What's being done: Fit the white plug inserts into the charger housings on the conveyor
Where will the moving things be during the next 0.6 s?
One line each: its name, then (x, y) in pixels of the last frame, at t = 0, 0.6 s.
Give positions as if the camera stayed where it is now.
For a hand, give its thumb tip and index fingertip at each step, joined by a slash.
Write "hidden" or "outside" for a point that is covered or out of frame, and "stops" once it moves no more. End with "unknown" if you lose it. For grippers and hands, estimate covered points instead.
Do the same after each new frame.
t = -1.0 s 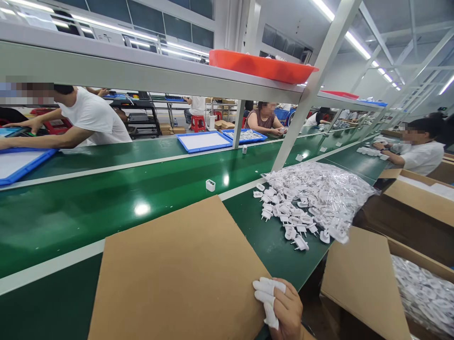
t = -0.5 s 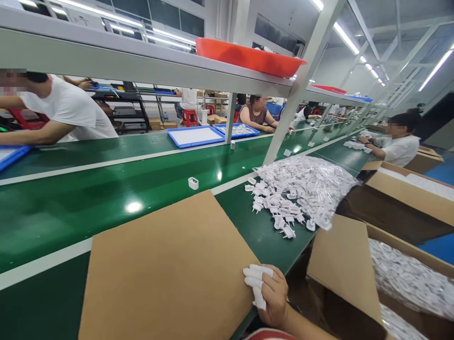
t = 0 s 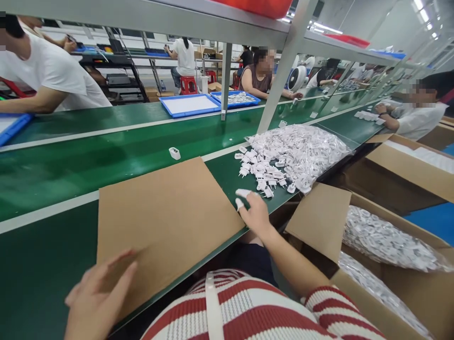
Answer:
right hand: (238, 206)/(234, 199) (250, 177)/(244, 176)

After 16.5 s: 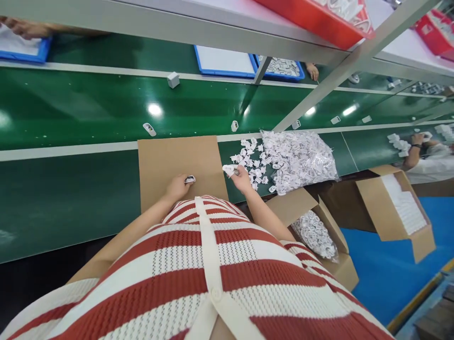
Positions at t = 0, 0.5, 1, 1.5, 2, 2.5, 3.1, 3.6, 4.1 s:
white charger housing: (190, 179) (188, 182) (186, 182) (185, 182) (187, 183) (155, 161) (15, 124) stops
white charger housing: (149, 129) (149, 129) (149, 129) (149, 129) (149, 129) (149, 129) (149, 129) (73, 117) hidden
white plug insert: (229, 171) (178, 184) (165, 185) (168, 184) (173, 180) (136, 161) (45, 112) stops
white plug insert: hidden hidden hidden hidden hidden hidden (244, 173) (242, 174) (232, 178)
left hand: (192, 182)/(192, 178) (196, 184)/(195, 180) (201, 184)/(198, 181) (200, 183)/(199, 181) (197, 186)/(199, 181) (178, 167)/(176, 165) (110, 138)/(87, 128) (121, 134)/(124, 139) unknown
right hand: (225, 170)/(226, 168) (210, 180)/(208, 172) (203, 179)/(200, 177) (204, 180)/(201, 182) (202, 182)/(201, 185) (216, 172)/(215, 165) (247, 175)/(244, 173) (243, 178)/(241, 175) (229, 181)/(232, 176)

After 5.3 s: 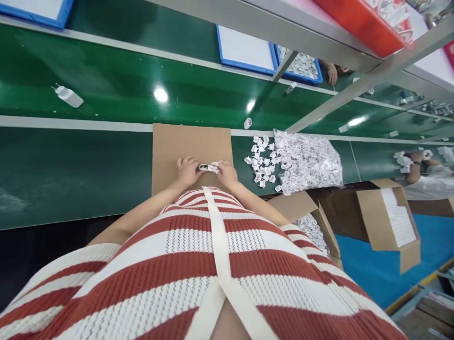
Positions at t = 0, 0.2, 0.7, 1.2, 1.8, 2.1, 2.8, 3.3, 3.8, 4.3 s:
white charger housing: (204, 167) (203, 168) (201, 168) (202, 162) (172, 111) (46, 101) stops
white charger housing: (248, 123) (248, 123) (248, 123) (248, 123) (248, 123) (248, 123) (213, 159) (211, 164) stops
white plug insert: (214, 168) (207, 168) (203, 168) (205, 162) (169, 113) (35, 96) stops
white plug insert: hidden hidden hidden hidden (242, 148) (239, 132) (237, 157) (226, 164) (209, 159) (209, 159)
left hand: (204, 170)/(204, 165) (205, 170)/(204, 166) (204, 172)/(206, 167) (203, 168)/(202, 166) (181, 122)/(164, 109) (205, 132)/(211, 114) (208, 168)/(210, 164) stops
right hand: (218, 170)/(212, 165) (212, 168)/(206, 166) (210, 172)/(205, 171) (216, 168)/(214, 162) (246, 168)/(246, 167) (237, 163)/(240, 165) (225, 171)/(226, 169) (226, 171)/(223, 165) (218, 169)/(210, 164) (217, 169)/(211, 167)

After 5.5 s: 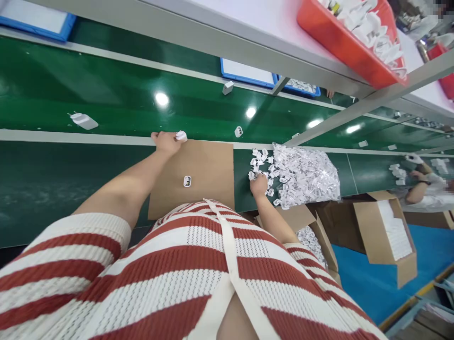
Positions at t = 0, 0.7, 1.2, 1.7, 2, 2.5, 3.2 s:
white charger housing: (187, 181) (187, 181) (201, 181) stops
white charger housing: (181, 136) (115, 140) stops
white plug insert: (178, 137) (111, 138) stops
white plug insert: (253, 176) (229, 182) (220, 182) (210, 179) (205, 178) stops
left hand: (184, 140)/(178, 140) (179, 176)/(192, 167) (203, 182)/(203, 177) (206, 183)/(203, 178) stops
right hand: (254, 179)/(254, 175) (228, 182)/(229, 178) (217, 183)/(217, 181) (214, 182)/(208, 180) (208, 181)/(204, 182) stops

